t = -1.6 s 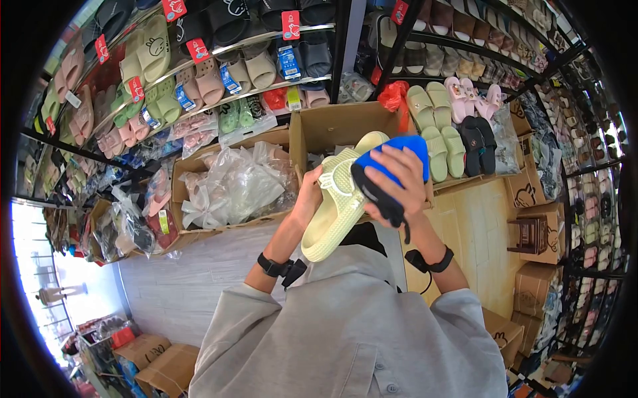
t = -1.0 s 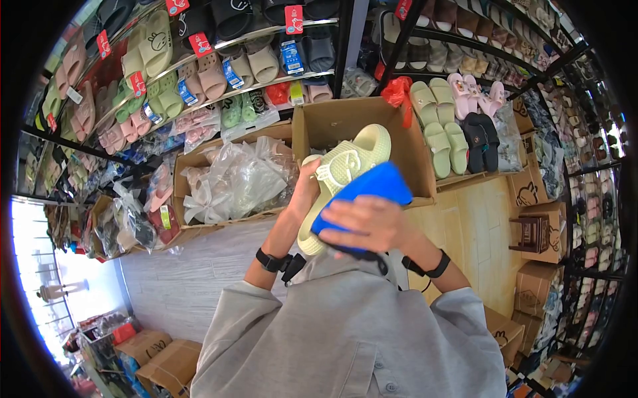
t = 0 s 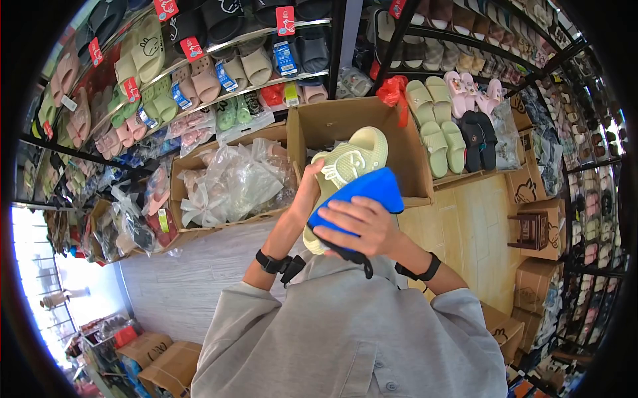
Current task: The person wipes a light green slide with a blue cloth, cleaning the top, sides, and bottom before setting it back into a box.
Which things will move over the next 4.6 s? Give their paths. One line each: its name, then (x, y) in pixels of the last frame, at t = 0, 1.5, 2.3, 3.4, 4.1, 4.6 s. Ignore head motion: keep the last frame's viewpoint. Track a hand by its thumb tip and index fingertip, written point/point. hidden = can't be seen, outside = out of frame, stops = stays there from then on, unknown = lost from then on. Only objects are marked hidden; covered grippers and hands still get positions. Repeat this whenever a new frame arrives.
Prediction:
pair of light green slides: (339, 181) (344, 177) (342, 187) (336, 179) (336, 174) (327, 190)
blue cleaning cloth mitt with black trim: (357, 209) (358, 211) (393, 156) (360, 202) (358, 200) (366, 197)
left hand: (319, 156)/(347, 156) (325, 153)/(352, 155) (324, 155)/(351, 157) (320, 156)/(354, 161) (324, 160)/(353, 168) (328, 164)/(352, 171)
right hand: (327, 244)/(317, 228) (325, 247)/(315, 230) (378, 169)/(380, 137) (339, 244)/(328, 227) (328, 241)/(317, 217) (341, 238)/(329, 216)

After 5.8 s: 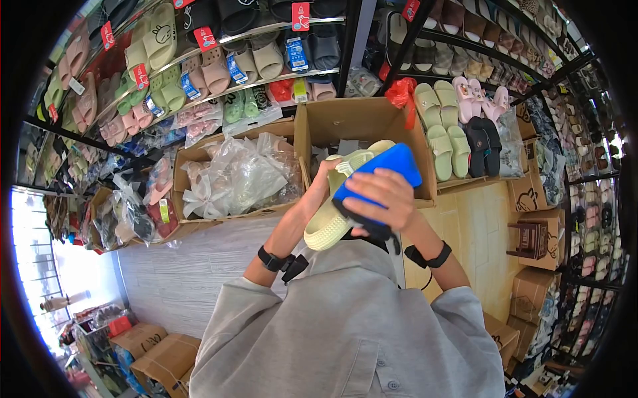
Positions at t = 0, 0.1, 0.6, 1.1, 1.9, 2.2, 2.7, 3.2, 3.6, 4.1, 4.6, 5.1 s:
pair of light green slides: (334, 189) (343, 197) (347, 173) (346, 184) (348, 179) (339, 177) (336, 201) (330, 182) (308, 206) (325, 206) (345, 168) (368, 173)
blue cleaning cloth mitt with black trim: (378, 185) (392, 172) (375, 193) (371, 206) (341, 225) (346, 218) (383, 172) (309, 235) (343, 186) (355, 181) (351, 203) (420, 126)
left hand: (337, 156)/(366, 170) (338, 158)/(364, 168) (341, 159)/(364, 172) (346, 161)/(372, 169) (335, 160)/(354, 184) (332, 165)/(351, 187) (325, 166)/(350, 183) (316, 164)/(341, 178) (302, 167)/(332, 178) (317, 169)/(342, 180) (329, 143)/(354, 149) (350, 139)/(372, 150)
right hand: (350, 227)/(346, 201) (364, 201)/(366, 173) (342, 226)/(342, 199) (345, 247)/(338, 224) (313, 269)/(302, 249) (323, 266)/(309, 245) (358, 189)/(362, 158) (286, 279)/(272, 260) (321, 230)/(314, 200) (329, 208)/(328, 180) (334, 246)/(319, 228) (406, 144)/(403, 117)

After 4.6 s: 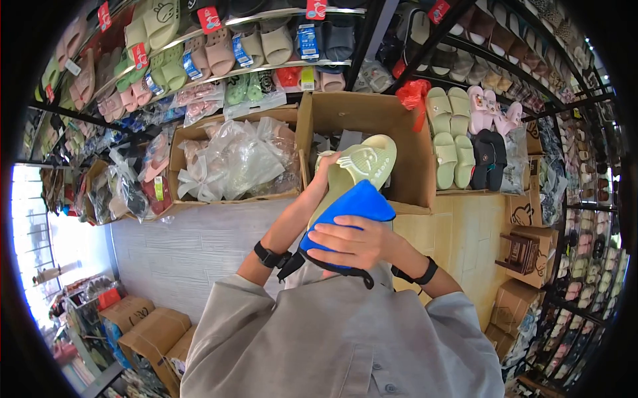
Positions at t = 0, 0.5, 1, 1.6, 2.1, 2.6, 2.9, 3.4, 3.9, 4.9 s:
pair of light green slides: (345, 179) (369, 187) (372, 169) (391, 187) (394, 168) (380, 181) (381, 181) (382, 197) (387, 179) (385, 179)
blue cleaning cloth mitt with black trim: (347, 224) (431, 152) (409, 201) (446, 160) (424, 208) (433, 187) (422, 205) (436, 192) (406, 232) (424, 208)
left hand: (331, 151)/(358, 159) (354, 151)/(375, 162) (351, 155)/(374, 156) (379, 156)/(393, 161) (383, 151)/(400, 158) (380, 160)/(395, 163) (376, 162)/(390, 165) (385, 166)/(398, 169) (378, 159)/(391, 162) (380, 155)/(394, 156)
right hand: (325, 264)/(312, 247) (413, 170)/(415, 139) (390, 249)/(380, 230) (424, 183)/(427, 157) (398, 251)/(394, 231) (413, 223)/(410, 203) (399, 245)/(397, 226) (413, 223)/(415, 205) (388, 275)/(379, 263) (406, 250)/(402, 229)

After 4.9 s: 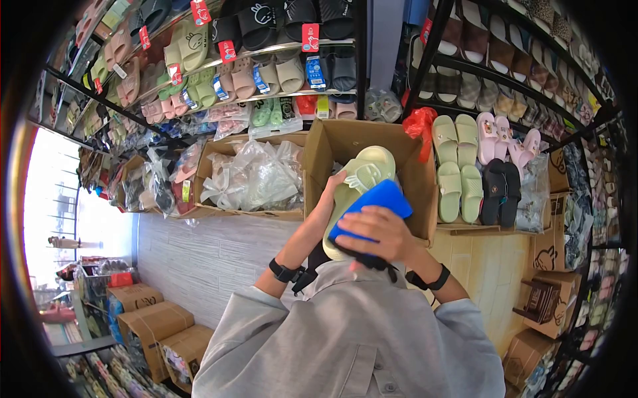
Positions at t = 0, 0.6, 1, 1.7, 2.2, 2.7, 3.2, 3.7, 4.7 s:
pair of light green slides: (349, 194) (342, 207) (347, 207) (339, 207) (341, 208) (341, 191) (334, 199) (344, 197) (345, 212)
blue cleaning cloth mitt with black trim: (370, 220) (382, 201) (386, 191) (377, 204) (382, 195) (363, 214) (376, 205) (370, 218) (390, 202)
left hand: (340, 169)/(363, 174) (341, 175)/(363, 181) (337, 180)/(353, 171) (332, 186)/(351, 179) (327, 179)/(355, 181) (325, 171)/(353, 175) (328, 177)/(360, 185) (329, 175)/(363, 181) (334, 179)/(360, 182)
right hand: (349, 261)/(340, 236) (354, 235)/(352, 208) (364, 220)/(365, 190) (353, 241)/(350, 216) (351, 225)/(352, 196) (342, 258)/(330, 236) (342, 236)/(342, 208) (346, 260)/(333, 238) (363, 233)/(361, 207)

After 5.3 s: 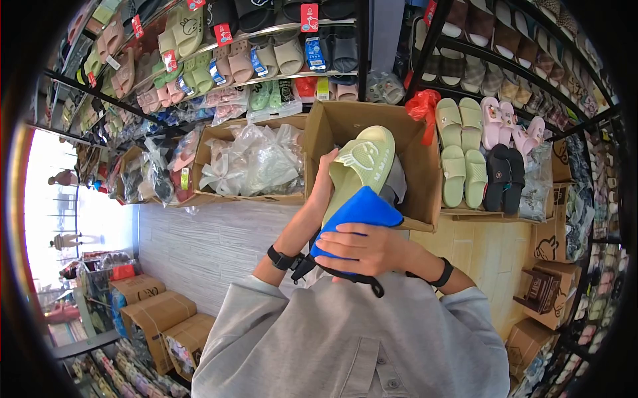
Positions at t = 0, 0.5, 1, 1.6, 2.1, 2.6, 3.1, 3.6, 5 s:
pair of light green slides: (350, 180) (347, 193) (347, 177) (353, 178) (341, 192) (343, 177) (340, 189) (350, 196) (347, 185)
blue cleaning cloth mitt with black trim: (356, 230) (392, 179) (372, 201) (355, 225) (391, 173) (374, 192) (382, 191) (398, 176) (386, 202)
left hand: (334, 149)/(361, 155) (337, 153)/(366, 161) (333, 150)/(363, 154) (333, 153)/(361, 158) (327, 155)/(357, 159) (331, 152)/(358, 156) (333, 158)/(361, 163) (337, 175)/(349, 148) (340, 179)/(358, 162)
right hand: (334, 273)/(318, 257) (360, 206)/(358, 179) (349, 243)/(335, 224) (334, 266)/(315, 252) (360, 208)/(355, 178) (351, 236)/(340, 212) (352, 228)/(346, 205) (369, 198)/(373, 168) (353, 244)/(347, 214)

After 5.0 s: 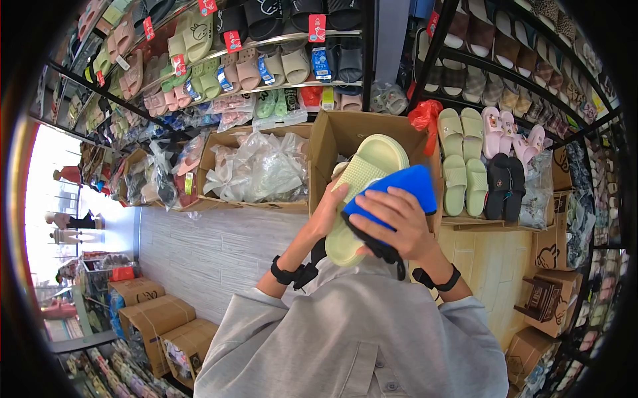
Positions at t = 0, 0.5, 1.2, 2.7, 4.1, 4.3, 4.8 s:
pair of light green slides: (352, 191) (355, 197) (352, 194) (352, 189) (314, 174) (309, 177) (303, 166)
blue cleaning cloth mitt with black trim: (390, 206) (401, 192) (395, 197) (387, 202) (325, 172) (336, 157) (305, 166)
left hand: (345, 185)/(362, 169) (343, 181)/(361, 168) (344, 180)/(360, 167) (339, 172)/(359, 169) (306, 163)/(320, 159) (304, 156)/(322, 159) (297, 142)/(317, 156)
right hand: (358, 246)/(353, 217) (366, 218)/(370, 185) (363, 224)/(366, 194) (355, 235)/(352, 212) (298, 197)/(298, 174) (310, 179)/(314, 155) (278, 193)/(277, 171)

